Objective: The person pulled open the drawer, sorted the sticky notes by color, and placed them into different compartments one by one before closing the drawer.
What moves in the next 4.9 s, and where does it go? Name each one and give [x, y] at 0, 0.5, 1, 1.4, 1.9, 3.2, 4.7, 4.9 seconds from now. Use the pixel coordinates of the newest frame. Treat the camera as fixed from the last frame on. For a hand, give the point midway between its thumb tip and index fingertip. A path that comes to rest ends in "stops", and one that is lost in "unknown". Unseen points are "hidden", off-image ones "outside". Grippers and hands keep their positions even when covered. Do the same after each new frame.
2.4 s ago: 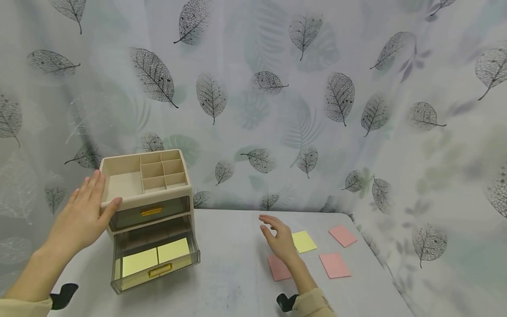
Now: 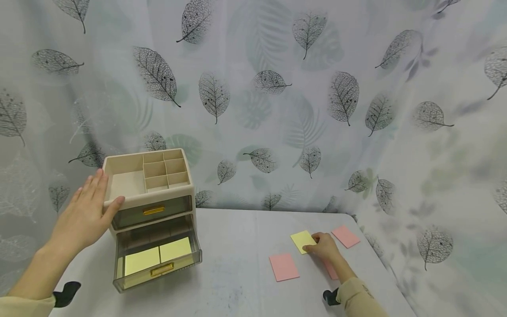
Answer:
yellow sticky note pad: [303, 241] [303, 242] [303, 241] [306, 238] [300, 231] [253, 227] [183, 234] [174, 236]
right hand: [311, 243] [312, 243] [314, 237] [316, 233] [309, 225] [260, 219] [189, 225] [181, 227]

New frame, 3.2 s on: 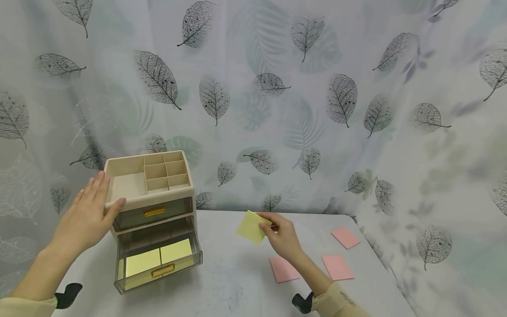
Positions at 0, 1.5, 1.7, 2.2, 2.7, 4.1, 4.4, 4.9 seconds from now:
yellow sticky note pad: [253, 227] [184, 235] [175, 237] [156, 242] [145, 254] [141, 263] stops
right hand: [260, 220] [190, 226] [181, 228] [161, 232] [148, 242] [147, 256] [148, 252] [146, 245]

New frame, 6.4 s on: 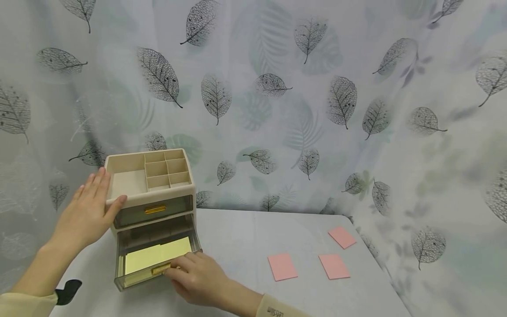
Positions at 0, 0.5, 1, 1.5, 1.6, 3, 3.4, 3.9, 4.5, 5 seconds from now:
yellow sticky note pad: [143, 260] [143, 260] [143, 260] [143, 257] [143, 257] [142, 238] [142, 233] hidden hidden hidden
translucent drawer with gold handle: [158, 256] [158, 256] [158, 257] [159, 255] [159, 254] [156, 242] [156, 238] [156, 233] stops
right hand: [171, 275] [167, 275] [164, 272] [164, 269] [164, 268] [158, 246] [158, 240] [156, 231] [157, 231] [163, 244]

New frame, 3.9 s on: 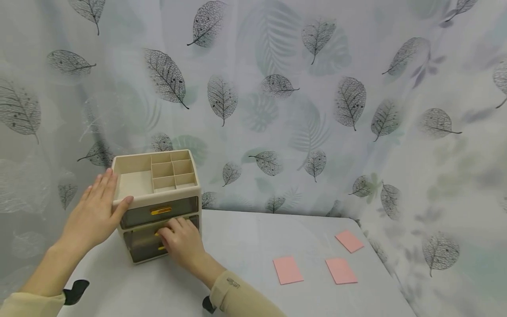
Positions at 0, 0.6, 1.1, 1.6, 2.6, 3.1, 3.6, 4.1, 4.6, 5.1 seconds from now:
right hand: [162, 232] [163, 232] [168, 245] [169, 247] [170, 246] [169, 246] [172, 248] [170, 244] [170, 245] [171, 250]

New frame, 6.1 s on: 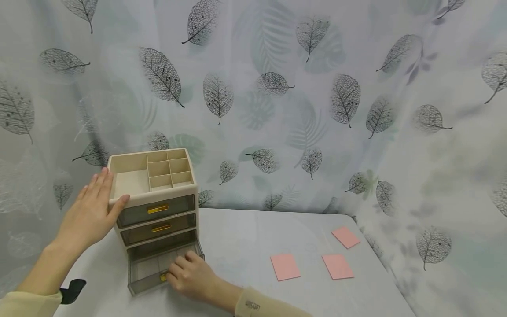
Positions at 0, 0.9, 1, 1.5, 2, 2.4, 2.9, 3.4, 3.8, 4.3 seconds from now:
right hand: [173, 275] [174, 281] [174, 282] [196, 280] [236, 262] [265, 251] [289, 247] [289, 259] [288, 262] [288, 263]

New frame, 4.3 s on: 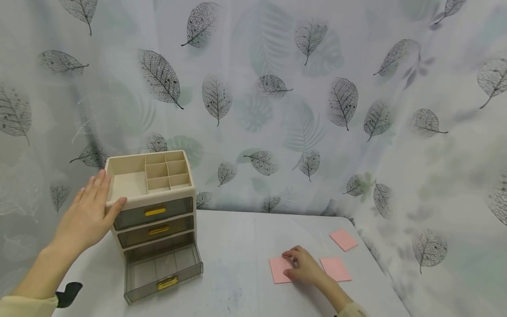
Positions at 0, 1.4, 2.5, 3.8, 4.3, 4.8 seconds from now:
pink sticky note pad: [282, 269] [286, 271] [266, 257] [205, 243] [180, 248] [161, 259]
right hand: [285, 265] [289, 260] [273, 245] [214, 230] [189, 235] [168, 246]

